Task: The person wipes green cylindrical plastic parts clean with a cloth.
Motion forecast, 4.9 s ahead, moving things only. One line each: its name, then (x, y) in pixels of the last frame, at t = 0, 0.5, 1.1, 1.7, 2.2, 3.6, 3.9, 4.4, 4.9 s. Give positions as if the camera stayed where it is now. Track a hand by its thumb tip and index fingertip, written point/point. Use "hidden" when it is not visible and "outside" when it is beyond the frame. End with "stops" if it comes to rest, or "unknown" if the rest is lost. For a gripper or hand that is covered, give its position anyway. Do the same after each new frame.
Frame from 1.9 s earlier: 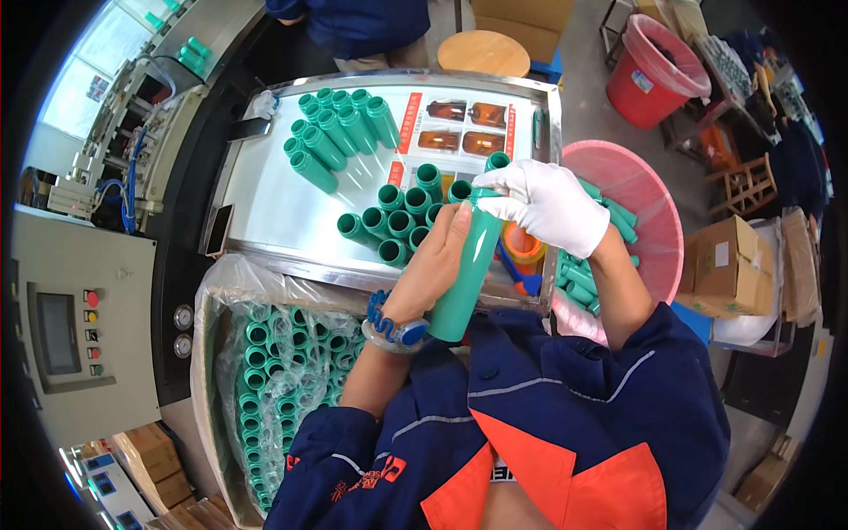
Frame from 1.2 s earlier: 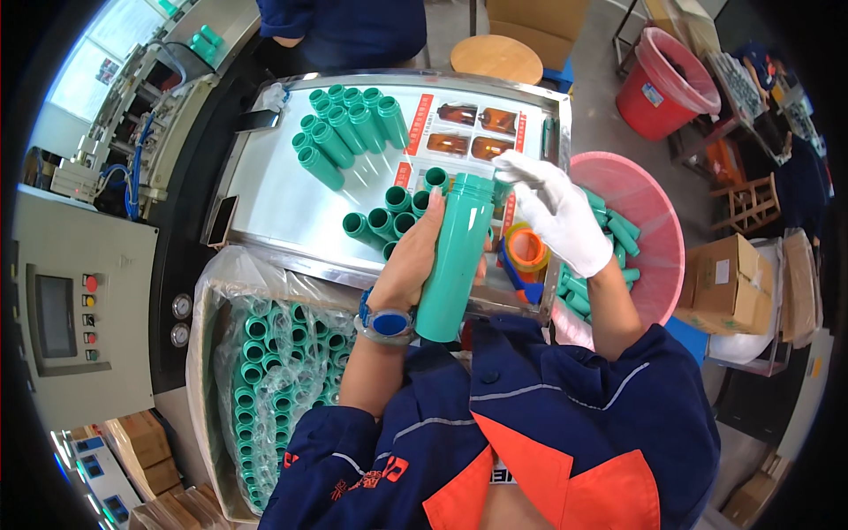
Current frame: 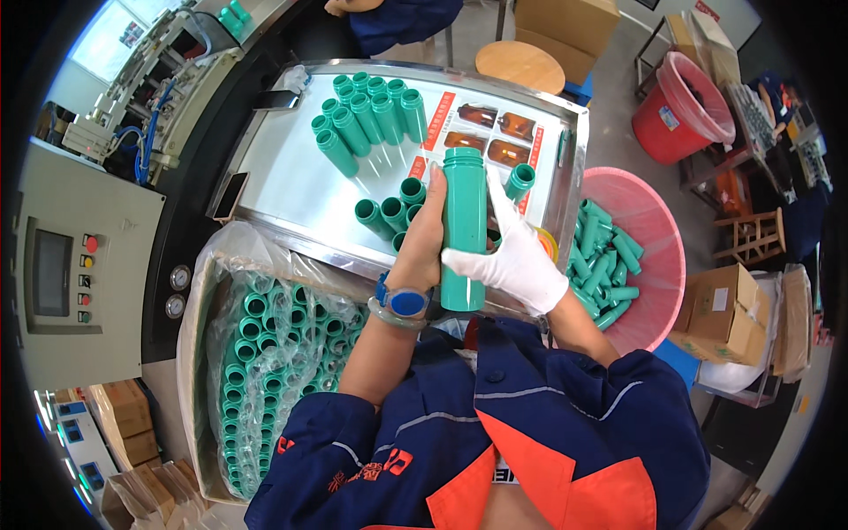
green plastic bottle: (464, 231) (463, 227) (456, 245) (447, 236) (429, 235) (430, 219) (403, 217) (402, 214) (431, 219)
left hand: (436, 170)/(481, 188) (433, 167)/(472, 177) (416, 165)/(448, 157) (400, 161)/(451, 157) (400, 167)/(434, 159) (385, 165)/(441, 173) (359, 166)/(405, 160) (351, 166)/(396, 156) (388, 168)/(429, 162)
right hand: (449, 257)/(487, 166) (467, 179)/(478, 151) (419, 169)/(424, 124) (419, 132)/(425, 80) (396, 181)/(415, 125) (440, 126)/(439, 117) (401, 213)/(418, 164) (395, 202)/(415, 158) (424, 191)/(430, 170)

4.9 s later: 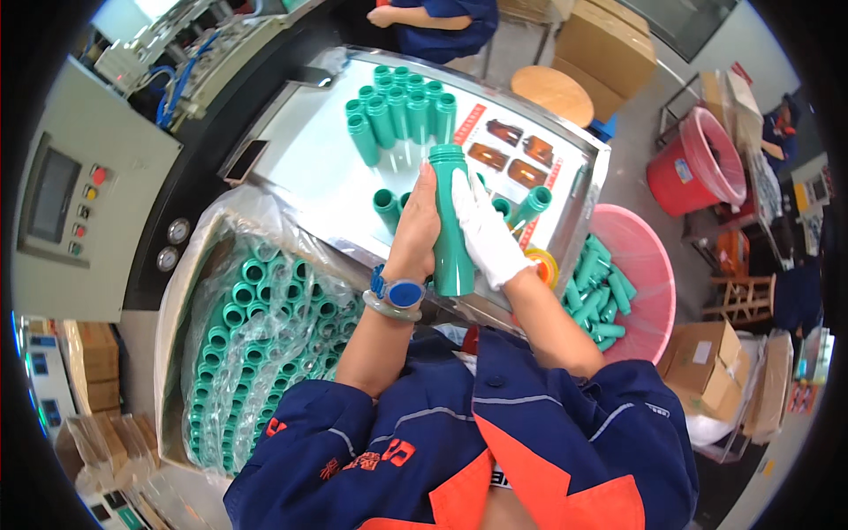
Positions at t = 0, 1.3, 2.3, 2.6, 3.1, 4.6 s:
green plastic bottle: (450, 220) (488, 231) (485, 222) (482, 220) (480, 213) (509, 245)
left hand: (421, 162)/(459, 165) (463, 168)/(495, 172) (462, 163)/(501, 186) (455, 159)/(499, 182) (445, 158)/(493, 178) (497, 185)/(529, 207)
right hand: (450, 191)/(457, 173) (487, 224)/(494, 182) (512, 181)/(486, 180) (515, 197)/(487, 200) (520, 200)/(481, 203) (537, 149)/(556, 136)

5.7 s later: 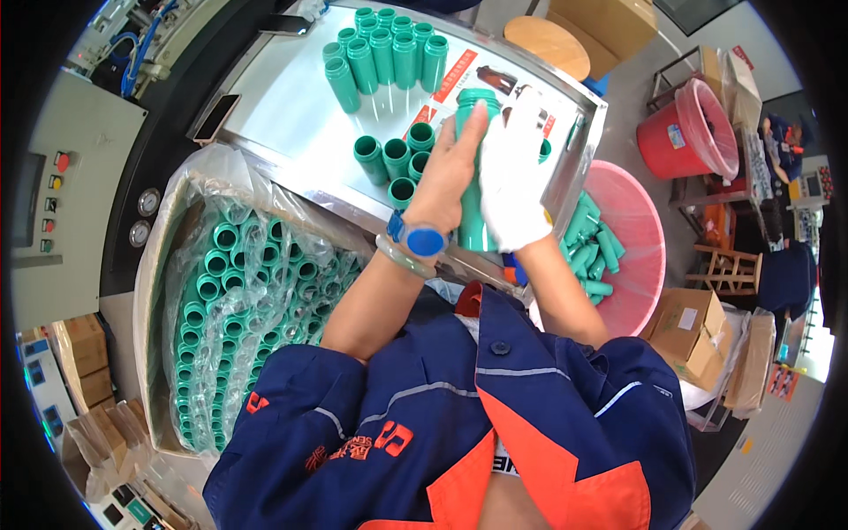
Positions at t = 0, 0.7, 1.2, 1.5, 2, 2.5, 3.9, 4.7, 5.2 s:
green plastic bottle: (474, 172) (475, 177) (483, 165) (477, 161) (457, 155) (472, 174) (472, 157) (506, 192) (516, 176)
left hand: (479, 105)/(484, 111) (471, 106)/(494, 116) (458, 91)/(505, 126) (454, 87)/(496, 111) (443, 90)/(475, 108) (457, 104)/(485, 115) (431, 87)/(495, 113) (481, 120)/(529, 154) (489, 141)/(533, 178)
right hand: (473, 139)/(504, 96) (480, 136)/(520, 94) (522, 139)/(532, 108) (486, 158)/(498, 112) (437, 190)/(499, 122) (448, 167)/(510, 108) (488, 167)/(481, 158) (522, 112)/(512, 104) (546, 99)/(527, 88)

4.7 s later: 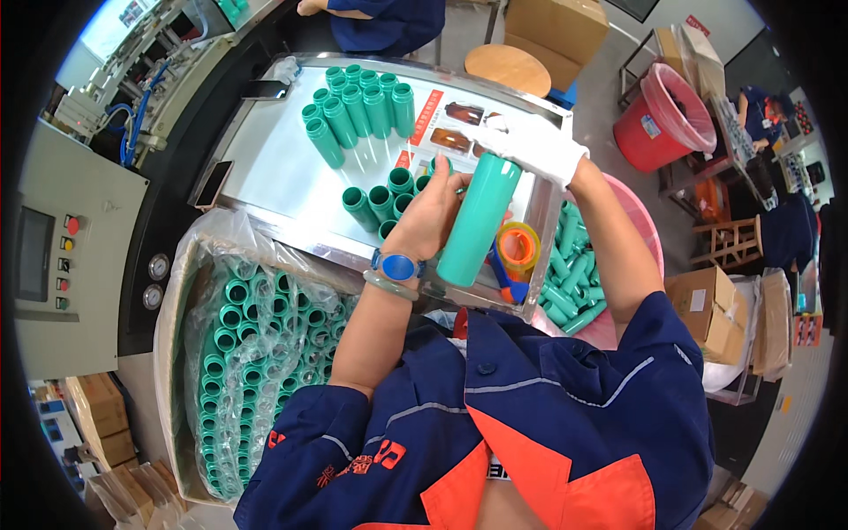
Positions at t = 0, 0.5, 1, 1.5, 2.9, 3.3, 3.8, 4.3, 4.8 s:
green plastic bottle: (480, 216) (486, 199) (487, 195) (480, 182) (548, 173) (547, 173) (561, 173) (595, 154) (608, 154)
left hand: (444, 156)/(495, 178) (455, 173)/(501, 198) (459, 175)/(509, 203) (453, 167)/(491, 178) (346, 223)/(319, 210) (349, 229)/(322, 211) (331, 234)/(308, 219) (319, 238)/(300, 229) (318, 236)/(300, 228)
right hand: (479, 141)/(471, 136) (498, 124)/(482, 118) (515, 112)/(500, 115) (493, 107)/(467, 116) (581, 177)/(579, 162) (591, 170)/(580, 162) (616, 167)/(590, 167) (582, 178)/(616, 156) (652, 187)/(630, 174)

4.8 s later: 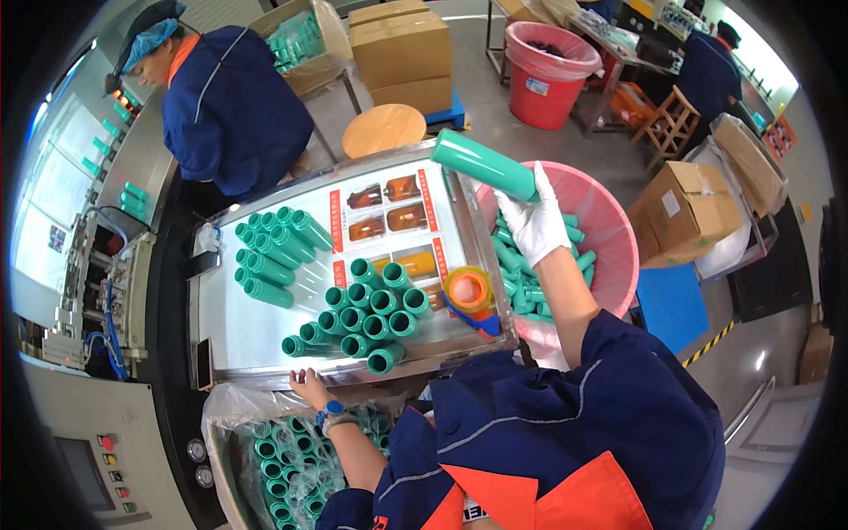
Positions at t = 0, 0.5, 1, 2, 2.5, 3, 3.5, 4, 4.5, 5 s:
green plastic bottle: (485, 166) (563, 179) hidden hidden hidden hidden hidden hidden hidden hidden
green plastic bottle: (313, 231) (313, 231) (313, 231) (344, 236) (381, 272) (398, 291) (400, 291) (408, 281) (519, 211) hidden
left hand: (308, 369)/(291, 370) (309, 369)/(292, 371) (325, 373)/(307, 374) (310, 349)/(309, 336) (365, 331)/(334, 308) (362, 339)/(382, 319) (369, 341)/(389, 325) (408, 341)/(389, 315) (398, 342)/(382, 319) (368, 357)/(358, 342)
right hand: (540, 166)/(517, 168) (568, 201)/(535, 186) (393, 201)/(383, 215) (368, 202)/(365, 201) (409, 221)/(396, 191) (420, 231)/(407, 206) (416, 226)/(407, 213) (423, 217)/(413, 204) (500, 180)/(509, 156) (315, 233)/(314, 221)

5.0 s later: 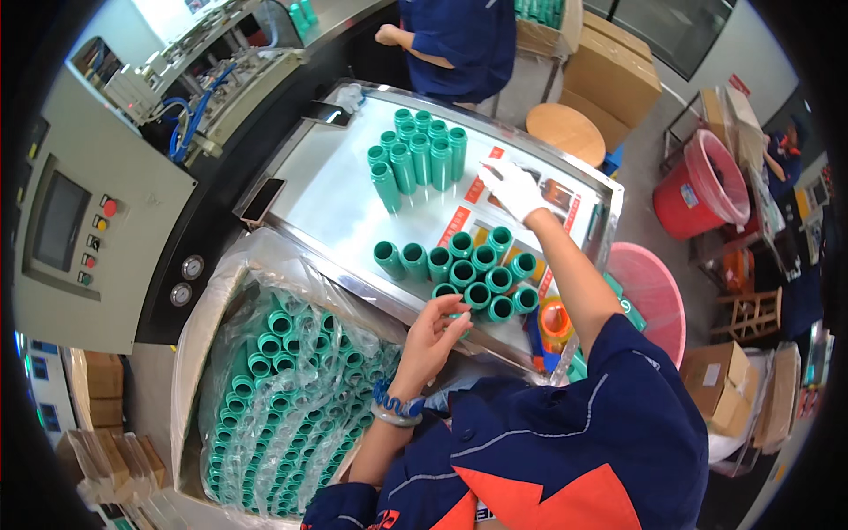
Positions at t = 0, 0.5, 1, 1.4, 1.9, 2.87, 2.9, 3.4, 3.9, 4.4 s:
green plastic bottle: (441, 164) (443, 175) (460, 207) (501, 266) (515, 267) (501, 306) (499, 305) (511, 307) (500, 299) (504, 299)
left hand: (465, 320)/(460, 299) (431, 322)/(425, 306) (482, 246)/(431, 198) (511, 291)/(510, 259) (529, 302)/(513, 243) (496, 331)/(513, 292) (499, 330)/(512, 291) (508, 338)/(521, 287) (504, 330)/(510, 281) (508, 333)/(514, 281)
right hand: (485, 175)/(486, 164) (436, 164)/(449, 167) (475, 157)/(470, 180) (556, 194)/(513, 194) (560, 208)/(519, 203) (543, 266)/(547, 272) (540, 265)/(547, 273) (604, 223)/(545, 260) (536, 271)/(530, 269) (544, 270)/(553, 288)

